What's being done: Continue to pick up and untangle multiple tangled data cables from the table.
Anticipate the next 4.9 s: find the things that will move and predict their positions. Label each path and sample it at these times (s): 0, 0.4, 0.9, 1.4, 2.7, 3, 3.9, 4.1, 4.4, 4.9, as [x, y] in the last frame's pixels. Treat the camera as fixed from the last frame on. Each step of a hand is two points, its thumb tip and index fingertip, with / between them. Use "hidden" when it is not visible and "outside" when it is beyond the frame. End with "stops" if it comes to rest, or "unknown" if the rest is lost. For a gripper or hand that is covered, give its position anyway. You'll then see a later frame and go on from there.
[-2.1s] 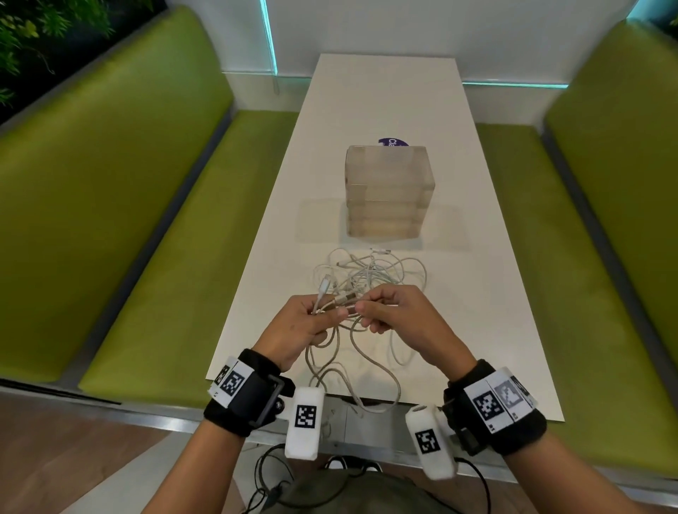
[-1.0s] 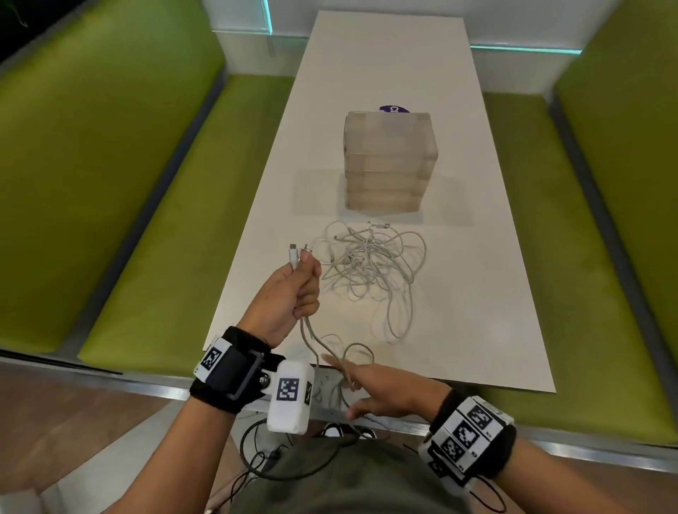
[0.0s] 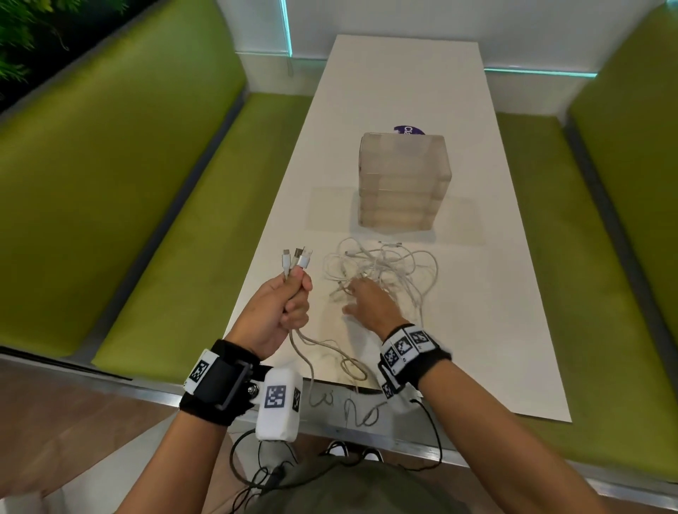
bunch of white and grey data cables: [293, 318] [302, 317] [330, 307] [335, 298] [336, 303] [324, 322] [284, 302] [301, 304] [347, 292] [301, 279]
tangle of white data cables: [383, 271] [386, 268] [398, 273] [398, 274] [395, 283] [395, 283] [390, 266] [398, 263] [388, 262] [396, 260]
left hand: [297, 269]/[307, 287] [312, 274]/[326, 286] [342, 271]/[356, 276] [340, 261]/[357, 275] [335, 254]/[345, 265] [330, 277]/[341, 291] [271, 251]/[283, 265] [306, 250]/[319, 266] [366, 259]/[370, 270] [305, 230]/[316, 246]
right hand: [346, 305]/[348, 294] [364, 307]/[359, 299] [361, 283]/[363, 293] [368, 301]/[372, 303] [348, 387]/[347, 387] [358, 388]/[336, 369] [391, 285]/[392, 288] [384, 277]/[379, 282] [366, 282]/[363, 285] [379, 280]/[376, 279]

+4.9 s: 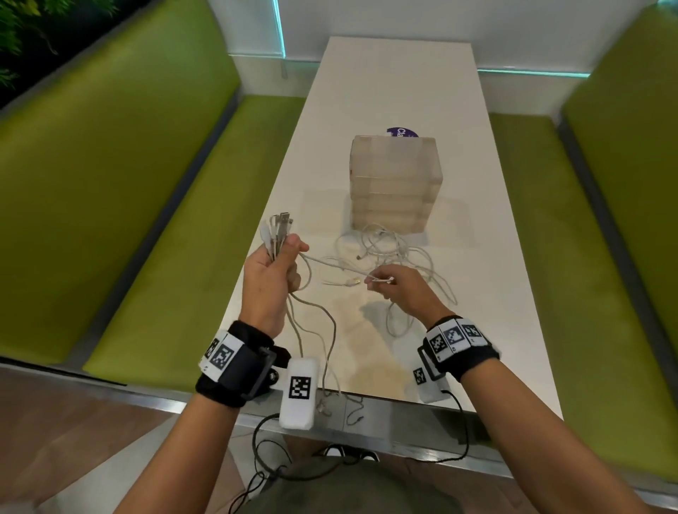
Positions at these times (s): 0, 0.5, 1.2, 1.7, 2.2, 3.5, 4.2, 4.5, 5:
bunch of white and grey data cables: [288, 286] [331, 283] [311, 278] [273, 272] [321, 282] [206, 268] [336, 270] [330, 267] [305, 273]
tangle of white data cables: [387, 265] [383, 272] [377, 273] [370, 270] [371, 277] [373, 271] [367, 294] [370, 293] [363, 270]
left hand: [292, 236]/[304, 252] [351, 272]/[346, 277] [325, 270]/[321, 273] [287, 261]/[284, 267] [337, 279]/[330, 284] [222, 253]/[225, 265] [355, 262]/[351, 271] [350, 257]/[346, 264] [326, 240]/[321, 252]
right hand: [370, 284]/[368, 284] [356, 284]/[349, 281] [371, 298]/[374, 291] [380, 277]/[375, 277] [363, 268]/[371, 266] [403, 256]/[399, 256] [356, 265]/[354, 245] [352, 274]/[351, 239] [371, 293]/[368, 289]

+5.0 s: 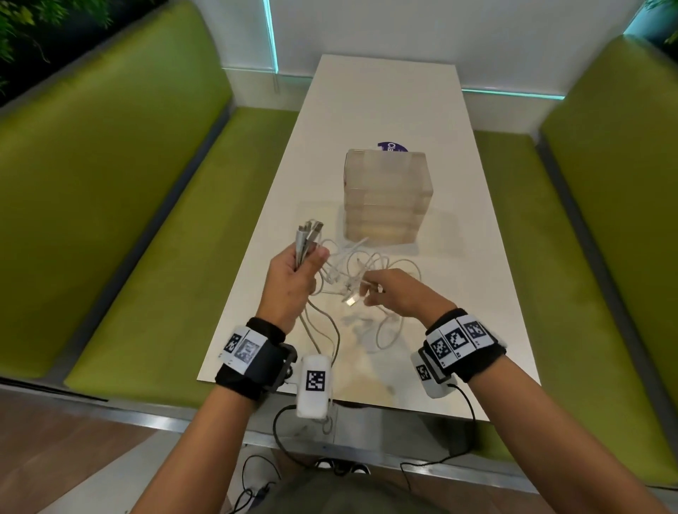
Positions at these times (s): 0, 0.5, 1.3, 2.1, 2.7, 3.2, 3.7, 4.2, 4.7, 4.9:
bunch of white and grey data cables: [304, 281] [286, 284] [334, 335] [284, 338] [284, 336] [286, 332] [329, 314] [326, 317] [284, 298] [253, 299]
tangle of white data cables: [362, 278] [359, 268] [377, 287] [377, 287] [377, 287] [377, 287] [369, 317] [378, 317] [354, 294] [352, 287]
left hand: [324, 249]/[319, 261] [299, 246]/[304, 255] [354, 335]/[346, 348] [304, 287]/[313, 308] [301, 282]/[307, 304] [297, 289]/[308, 298] [335, 281]/[357, 278] [338, 288]/[352, 292] [281, 258]/[295, 266] [240, 247]/[254, 255]
right hand: [366, 302]/[363, 297] [378, 261]/[370, 261] [360, 345]/[350, 337] [383, 438]/[364, 422] [357, 401]/[357, 405] [374, 312]/[372, 310] [348, 278]/[345, 265] [347, 266]/[359, 259] [337, 316]/[348, 318] [357, 302]/[359, 315]

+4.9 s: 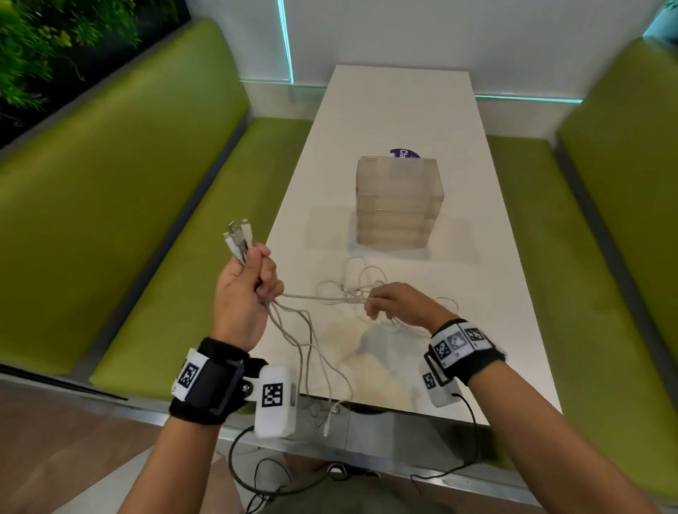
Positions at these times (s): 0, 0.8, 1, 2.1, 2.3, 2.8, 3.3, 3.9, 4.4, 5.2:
bunch of white and grey data cables: [267, 300] [308, 299] [268, 297] [265, 282] [258, 284] [296, 311] [300, 337] [314, 358] [287, 341] [301, 329]
tangle of white data cables: [362, 288] [361, 285] [364, 284] [370, 285] [369, 285] [376, 293] [376, 293] [376, 293] [376, 293] [373, 283]
left hand: [256, 250]/[268, 257] [316, 262]/[328, 267] [267, 249]/[280, 253] [267, 241]/[275, 250] [253, 244]/[262, 252] [301, 283]/[309, 293] [305, 307]/[309, 319] [331, 341]/[336, 349] [299, 290]/[308, 302] [301, 285]/[310, 293]
right hand: [367, 305]/[369, 317] [364, 295]/[377, 303] [383, 297]/[387, 304] [396, 291]/[392, 299] [399, 282]/[382, 283] [408, 304]/[393, 306] [379, 415]/[377, 403] [379, 337]/[369, 349] [388, 427]/[380, 419] [387, 319]/[387, 310]

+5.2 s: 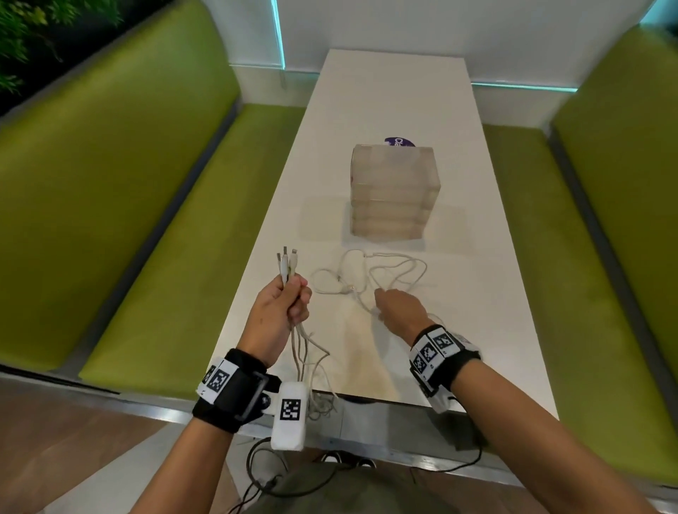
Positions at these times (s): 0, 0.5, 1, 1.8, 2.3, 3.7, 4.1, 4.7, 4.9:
bunch of white and grey data cables: [296, 323] [315, 316] [321, 320] [315, 318] [219, 296] [257, 309] [347, 302] [251, 311] [261, 319]
tangle of white data cables: [369, 276] [377, 282] [386, 288] [384, 283] [365, 278] [348, 278] stops
left hand: [295, 278]/[305, 286] [317, 276]/[333, 279] [323, 281]/[340, 276] [316, 283]/[332, 287] [188, 244]/[195, 244] [252, 262]/[262, 271] [359, 293]/[363, 299] [251, 270]/[259, 275] [265, 272]/[272, 279]
right hand: [383, 311]/[382, 302] [347, 307]/[342, 304] [343, 308]/[334, 303] [335, 324]/[344, 316] [412, 304]/[419, 311] [403, 303]/[398, 316] [370, 283]/[382, 282] [399, 337]/[396, 348] [382, 372]/[375, 374]

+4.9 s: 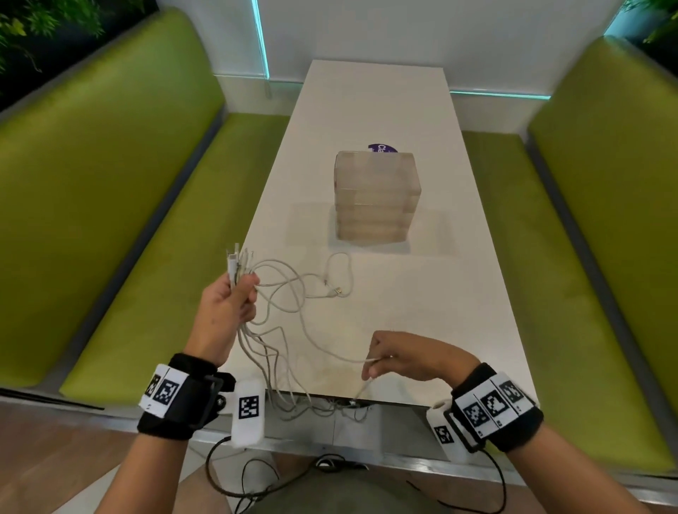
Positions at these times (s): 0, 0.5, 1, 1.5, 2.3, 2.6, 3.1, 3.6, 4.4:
bunch of white and grey data cables: [247, 323] [293, 341] [300, 356] [291, 346] [268, 344] [282, 342] [280, 345] [302, 328] [311, 319]
tangle of white data cables: [333, 279] [333, 279] [333, 279] [333, 279] [320, 300] [331, 318] [340, 321] [338, 310] hidden
left hand: [250, 277]/[257, 283] [298, 311]/[304, 323] [307, 330]/[317, 341] [300, 297]/[313, 307] [272, 299]/[284, 306] [287, 295]/[300, 303] [287, 300]/[300, 308] [309, 287]/[324, 294] [307, 274]/[324, 282]
right hand: [369, 372]/[362, 375] [375, 409]/[365, 381] [337, 367]/[338, 375] [357, 434]/[358, 417] [344, 309]/[349, 311] [356, 319]/[360, 325] [370, 302]/[370, 303] [341, 306]/[344, 296] [329, 332]/[327, 328]

